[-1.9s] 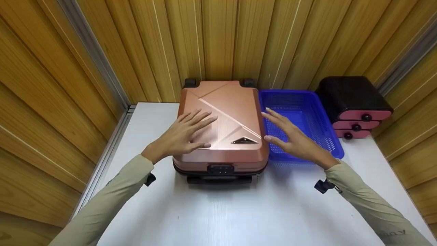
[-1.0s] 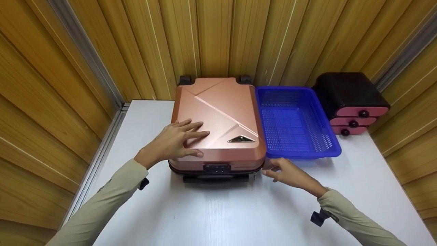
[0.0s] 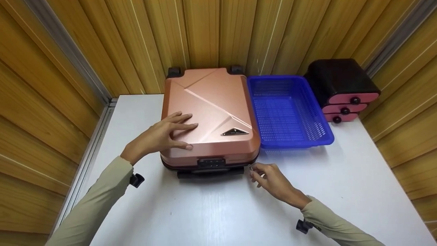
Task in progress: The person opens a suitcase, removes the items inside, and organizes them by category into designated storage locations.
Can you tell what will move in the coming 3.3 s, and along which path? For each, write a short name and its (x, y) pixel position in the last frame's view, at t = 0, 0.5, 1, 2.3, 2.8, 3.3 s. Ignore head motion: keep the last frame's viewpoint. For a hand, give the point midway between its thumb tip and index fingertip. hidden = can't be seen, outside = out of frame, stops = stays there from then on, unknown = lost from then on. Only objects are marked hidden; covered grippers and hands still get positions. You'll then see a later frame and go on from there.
right hand: (253, 177) (242, 180) (233, 181) (227, 181) (241, 147) (247, 139)

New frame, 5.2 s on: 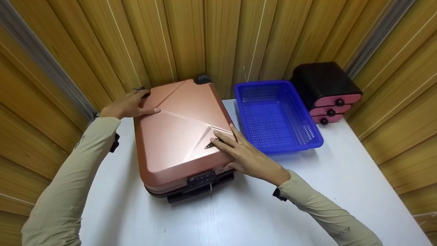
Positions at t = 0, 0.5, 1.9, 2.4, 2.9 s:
rose-gold hard-shell suitcase: hidden (172, 134) (177, 126) stops

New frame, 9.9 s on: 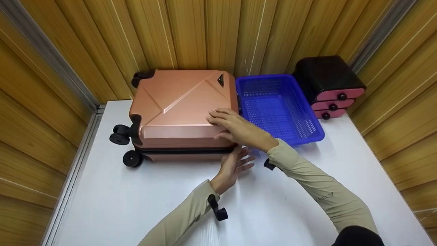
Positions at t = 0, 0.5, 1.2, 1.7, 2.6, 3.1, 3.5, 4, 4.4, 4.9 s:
left hand: (249, 148) (241, 157) (248, 153) (240, 160) (179, 161) (184, 160) (161, 164) (150, 163) (125, 149) (143, 129)
right hand: (214, 130) (215, 130) (215, 130) (215, 131) (217, 134) (228, 129) stops

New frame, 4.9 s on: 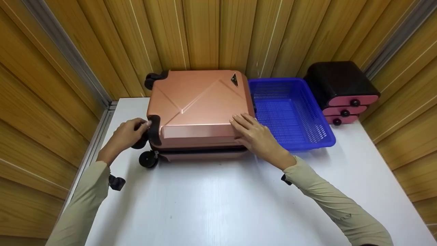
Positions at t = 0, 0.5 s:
left hand: (154, 127) (154, 148)
right hand: (236, 133) (237, 124)

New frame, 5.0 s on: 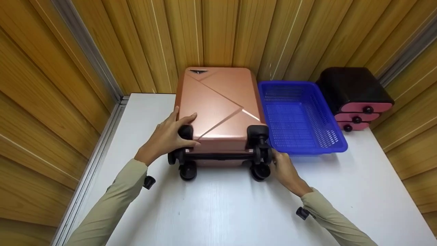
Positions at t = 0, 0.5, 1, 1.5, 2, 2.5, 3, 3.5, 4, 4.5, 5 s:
right hand: (273, 161) (264, 170) (243, 173) (241, 166) (250, 136) (245, 137) (248, 135) stops

